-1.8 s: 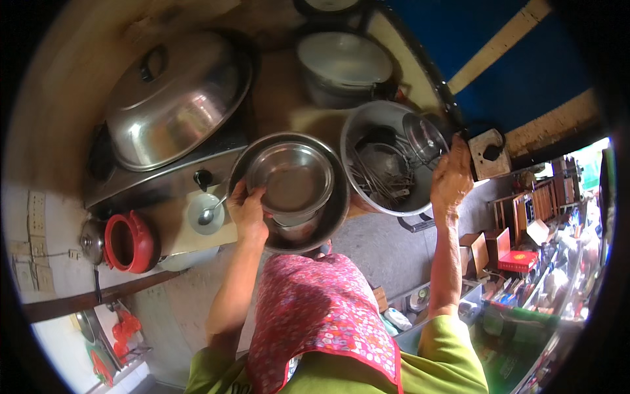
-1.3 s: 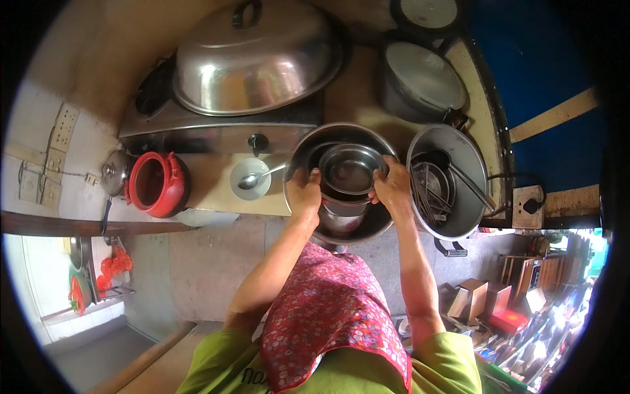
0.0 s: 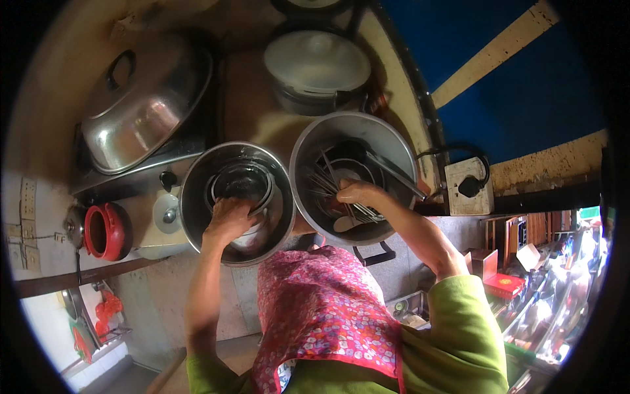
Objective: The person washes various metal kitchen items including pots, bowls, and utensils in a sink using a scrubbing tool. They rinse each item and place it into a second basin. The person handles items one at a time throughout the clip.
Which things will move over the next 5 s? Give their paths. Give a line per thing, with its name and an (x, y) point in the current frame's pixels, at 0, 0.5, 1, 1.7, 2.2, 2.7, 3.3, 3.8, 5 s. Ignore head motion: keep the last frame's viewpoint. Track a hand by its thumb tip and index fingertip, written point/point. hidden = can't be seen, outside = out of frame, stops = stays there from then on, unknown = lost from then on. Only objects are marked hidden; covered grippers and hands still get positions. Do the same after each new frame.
small steel bowl: (242, 186) (241, 193) (234, 196) (240, 194) stops
bunch of metal chopsticks: (340, 191) (334, 156) (229, 181) (256, 194) (272, 203) (271, 201) (271, 199) (275, 195) (275, 195)
white rice spoon: (346, 224) (346, 224) (347, 223) (348, 221) (303, 169) hidden hidden (262, 181) (262, 181)
medium steel bowl: (349, 177) (349, 177) (349, 177) (349, 177) (349, 177) (349, 177) (329, 183) (356, 173) (337, 150)
left hand: (261, 217)/(254, 206) (243, 223)/(237, 219) (213, 217)/(221, 214) (245, 193)/(238, 179) (264, 183)/(264, 183) (248, 164)/(247, 164) (255, 164)/(249, 164) (354, 172)/(338, 137) (351, 161)/(350, 160)
right hand: (339, 203)/(339, 198) (357, 190)/(365, 187) (268, 205)/(270, 187) (356, 224)/(356, 213) (311, 188)/(319, 183) (257, 176)/(257, 172) (354, 182)/(352, 182) (371, 185)/(369, 184) (370, 184)/(377, 186)

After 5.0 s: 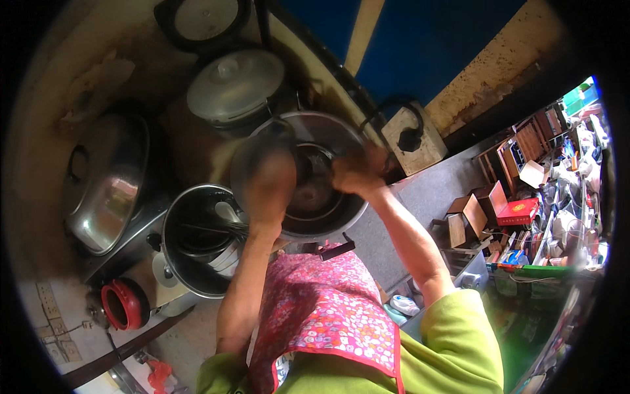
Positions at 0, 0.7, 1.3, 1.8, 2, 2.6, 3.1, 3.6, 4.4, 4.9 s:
medium steel bowl: (271, 163) (277, 179) (276, 182) (201, 233) (203, 227) stops
long-handled metal ladle: hidden hidden hidden (323, 186) (315, 189) (304, 176) (304, 186) (292, 177) (266, 232) (198, 259)
left hand: (285, 167)/(286, 166) (279, 179)/(276, 168) (267, 200)/(270, 184) (203, 267)/(210, 253) (203, 253)/(208, 240) (294, 216)/(293, 210) (309, 216)/(307, 217) (284, 207)/(284, 207) (245, 248)/(251, 254) (180, 296)/(175, 293)
right hand: (328, 175)/(337, 174) (302, 138)/(296, 145) (304, 158)/(313, 162) (300, 181)/(303, 183) (301, 182)/(298, 187) (304, 186)/(309, 189) (301, 172)/(299, 169) (290, 173)/(295, 162) (314, 152)/(315, 139) (335, 161)/(338, 160)

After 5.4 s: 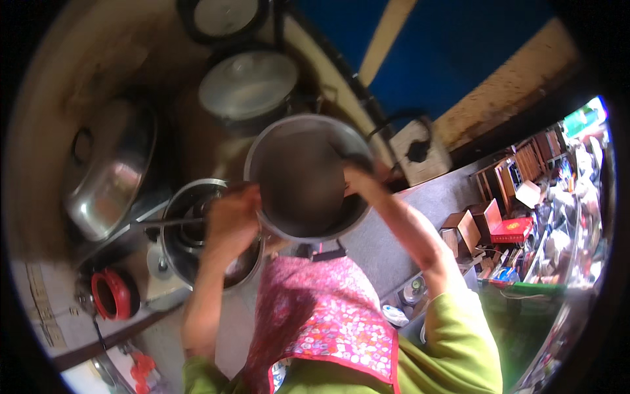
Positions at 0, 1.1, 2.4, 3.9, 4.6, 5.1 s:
large steel bowl: (310, 182) hidden (302, 187) (183, 266) (210, 256) (183, 283)
small metal spoon: hidden hidden hidden (301, 186) (258, 191) (210, 197)
left hand: (259, 211)/(257, 200) (337, 204)/(337, 187) (292, 187)/(289, 172) (191, 322)/(195, 309) (216, 308)/(215, 295) (185, 333)/(185, 323)
right hand: (326, 171)/(325, 173) (306, 157)/(313, 156) (316, 164)/(320, 163) (310, 193)/(314, 188) (324, 195)/(325, 191) (235, 198)/(231, 192)

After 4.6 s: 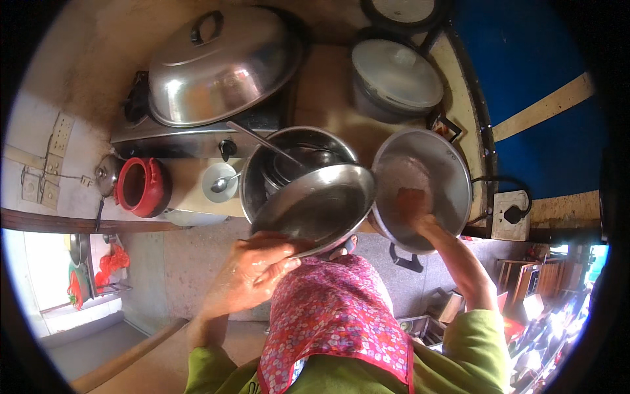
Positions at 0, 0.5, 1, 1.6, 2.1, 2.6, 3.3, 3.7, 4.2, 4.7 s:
large steel bowl: (313, 211) (274, 224) (277, 176) (305, 177) stops
small metal spoon: (359, 171) (325, 153) hidden hidden hidden hidden hidden hidden hidden hidden
left hand: (294, 265)/(299, 252) (242, 278)/(251, 268) (232, 198)/(236, 185) (373, 239)/(358, 176) (402, 254)/(382, 220) (404, 249)/(386, 168) (401, 250)/(379, 168) (402, 249)/(377, 167) stops
right hand: (401, 205)/(403, 202) (350, 168)/(348, 161) (363, 189)/(356, 180) (375, 221)/(365, 202) (406, 215)/(411, 204) (383, 202)/(388, 209) (375, 195)/(380, 195) (390, 192)/(392, 193) (387, 201)/(386, 194) (410, 169)/(417, 172)

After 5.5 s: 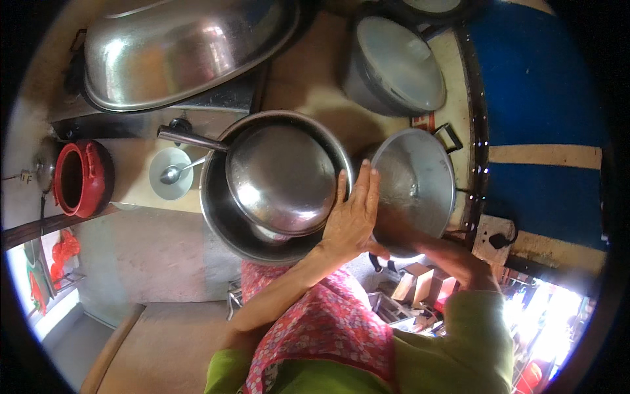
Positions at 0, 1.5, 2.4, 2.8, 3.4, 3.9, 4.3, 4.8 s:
left hand: (384, 256)/(372, 172) (381, 256)/(374, 170) (385, 254)/(368, 209) (385, 252)/(390, 174) (382, 256)/(378, 169) (381, 250)/(370, 167) (381, 237)/(376, 171) (384, 252)/(375, 176)
right hand: (382, 224)/(382, 217) (373, 148)/(365, 148) (414, 182)/(405, 170) (356, 190)/(344, 192) (408, 167)/(400, 166) (385, 117)/(389, 130) (375, 205)/(357, 195) (372, 232)/(368, 219)

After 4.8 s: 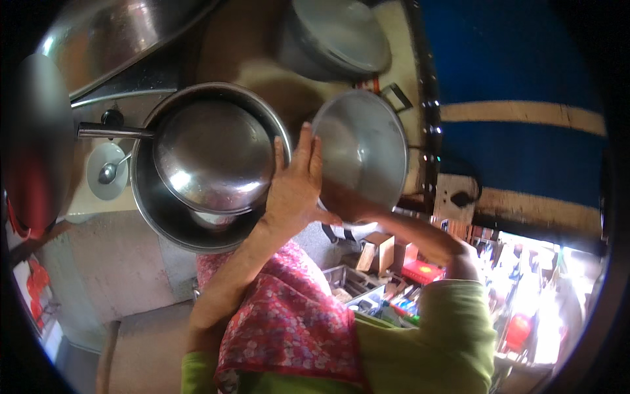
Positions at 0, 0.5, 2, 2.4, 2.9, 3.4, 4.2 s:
left hand: (337, 222)/(315, 142) (339, 219)/(315, 138) (336, 220)/(309, 132) (329, 220)/(311, 136) (331, 224)/(306, 133) (331, 225)/(302, 137) (336, 224)/(311, 139)
right hand: (322, 203)/(316, 190) (376, 138)/(363, 121) (404, 93)/(384, 95) (319, 86)/(328, 102) (324, 172)/(327, 168) (334, 106)/(325, 106) (311, 185)/(308, 175)

